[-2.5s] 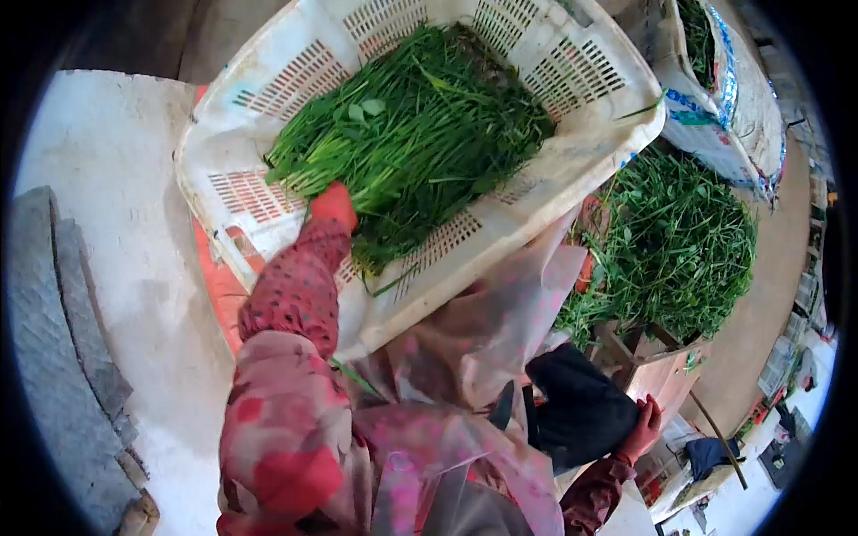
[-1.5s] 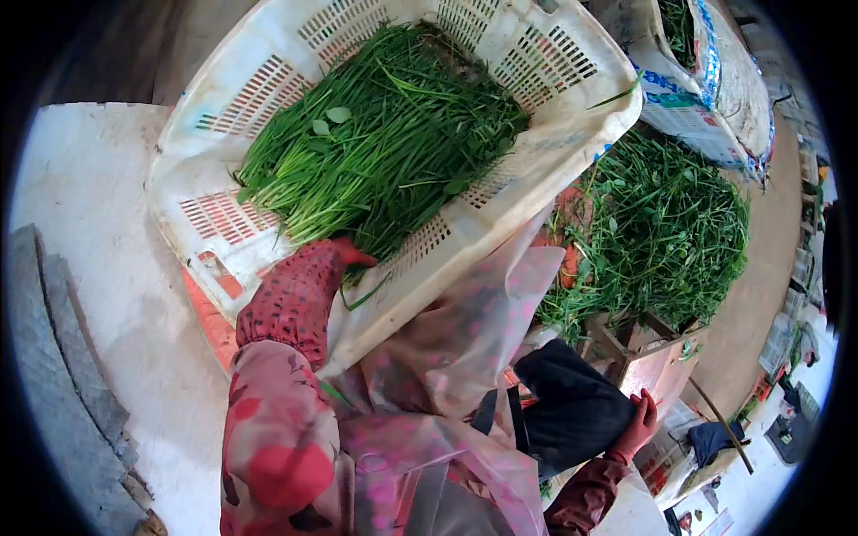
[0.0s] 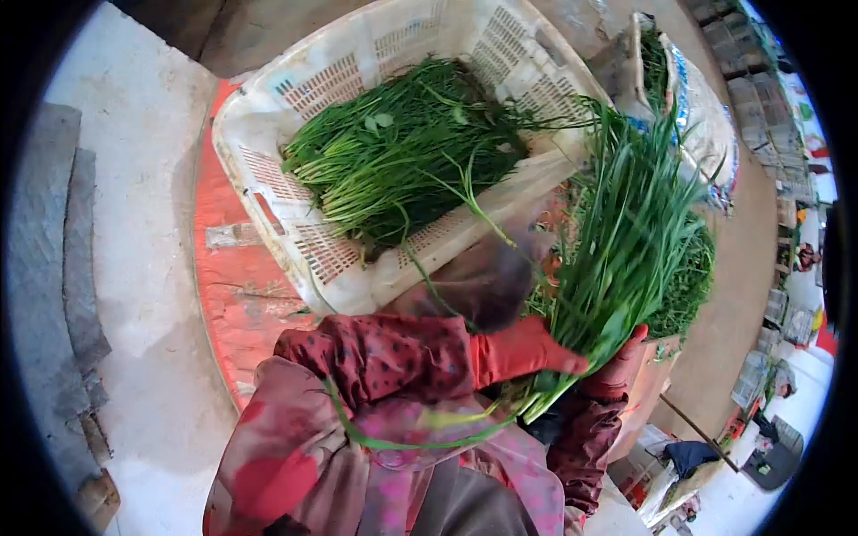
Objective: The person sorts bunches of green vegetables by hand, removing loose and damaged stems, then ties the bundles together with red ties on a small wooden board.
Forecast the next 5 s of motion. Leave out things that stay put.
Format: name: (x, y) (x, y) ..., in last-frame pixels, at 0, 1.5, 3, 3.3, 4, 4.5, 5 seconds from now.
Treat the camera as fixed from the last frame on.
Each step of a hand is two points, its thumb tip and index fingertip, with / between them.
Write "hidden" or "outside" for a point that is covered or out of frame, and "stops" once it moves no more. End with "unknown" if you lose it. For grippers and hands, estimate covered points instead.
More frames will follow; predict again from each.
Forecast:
bunch of green chives: (614, 261) (625, 289) (525, 363) (518, 372) (505, 370) (527, 364) (534, 319)
handful of loose green leaves: hidden hidden (565, 287) (607, 326) (564, 320) (578, 297) (607, 333)
left hand: (582, 370)/(589, 339) (595, 343)/(604, 320) (411, 431)/(414, 411) (411, 437)/(416, 412) (390, 428)/(400, 407) (417, 409)/(417, 389) (410, 314)/(477, 292)
right hand: (649, 330)/(606, 289) (599, 317)/(609, 305) (564, 295)/(553, 287) (611, 323)/(601, 319) (529, 347)/(526, 332) (557, 309)/(555, 299) (597, 335)/(585, 328)

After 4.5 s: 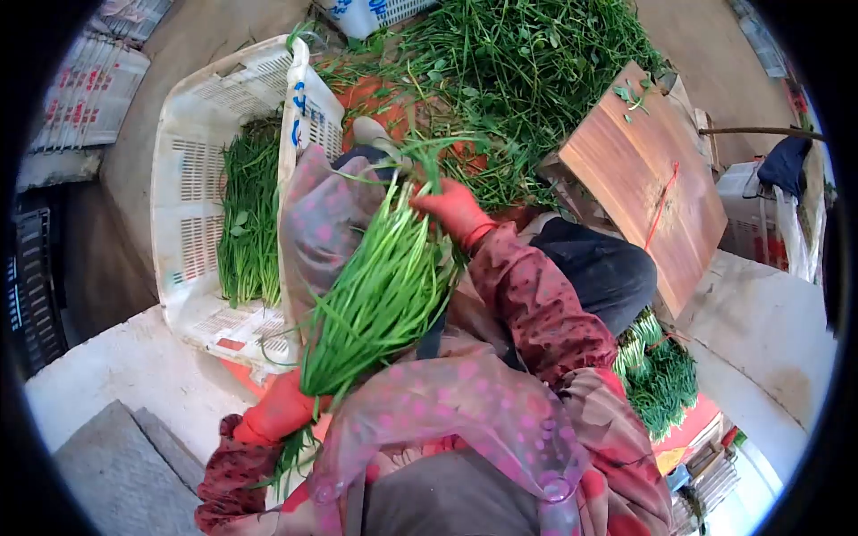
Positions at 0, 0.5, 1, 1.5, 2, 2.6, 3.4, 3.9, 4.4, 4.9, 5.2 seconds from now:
bunch of green chives: (375, 292) (368, 243) (362, 258) (367, 269) (358, 260) (366, 270) stops
handful of loose green leaves: (429, 163) (519, 149) (459, 190) (518, 148) (442, 223) (418, 174) (512, 53) hidden hidden hidden hidden
left hand: (333, 398)/(334, 381) (281, 336)/(287, 284) (290, 358)/(289, 305) (303, 365)/(291, 315) (304, 365)/(292, 318) (291, 347)/(284, 304) (297, 348)/(289, 308) (305, 347)/(290, 306) (299, 350)/(287, 307) (296, 348)/(286, 305) (288, 351)/(286, 305)
right hand: (414, 199)/(416, 190) (507, 163)/(492, 170) (437, 239)/(424, 197) (498, 161)/(493, 161) (422, 261)/(423, 265) (406, 228)/(397, 216) (487, 79)/(486, 97) (431, 151)/(433, 152) (400, 235)/(398, 225) (406, 238)/(396, 229) (415, 234)/(411, 226)

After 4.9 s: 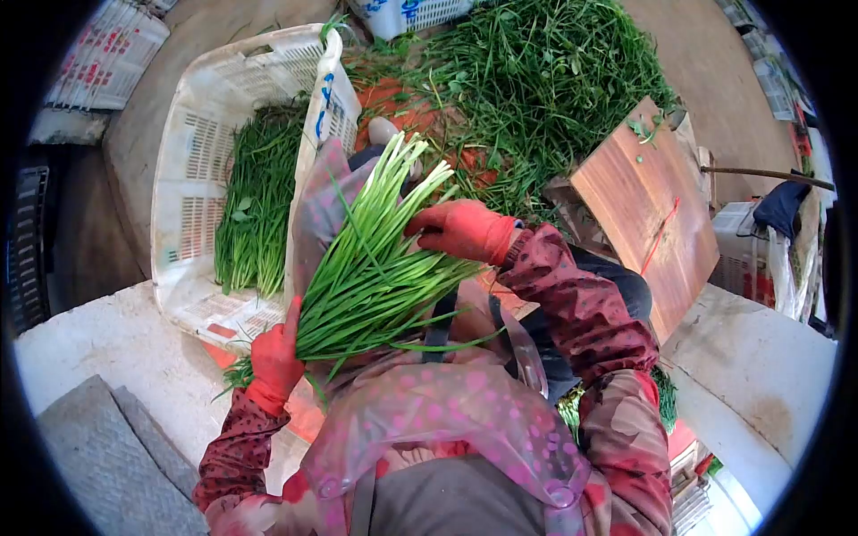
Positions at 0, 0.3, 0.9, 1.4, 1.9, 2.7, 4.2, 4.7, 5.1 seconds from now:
bunch of green chives: (373, 271) (372, 272) (376, 272) (370, 271) (375, 273) (351, 277) (441, 196) (418, 296) (428, 288)
yellowish chive stem: hidden hidden hidden hidden hidden hidden (540, 200) (478, 160) (521, 209)
left hand: (295, 342)/(292, 297) (287, 344)/(293, 297) (290, 340)/(292, 297) (291, 339)/(294, 298) (301, 344)/(295, 306) (297, 356)/(296, 314) (398, 298)/(395, 278) (348, 400)/(348, 381) (383, 257)/(379, 197)
right hand: (423, 243)/(413, 234) (432, 241)/(428, 232) (498, 206)/(493, 198) (417, 218)/(415, 204) (469, 217)/(452, 175) (376, 291)/(374, 248) (465, 259)/(472, 261) (488, 212)/(433, 202) (500, 205)/(442, 194)

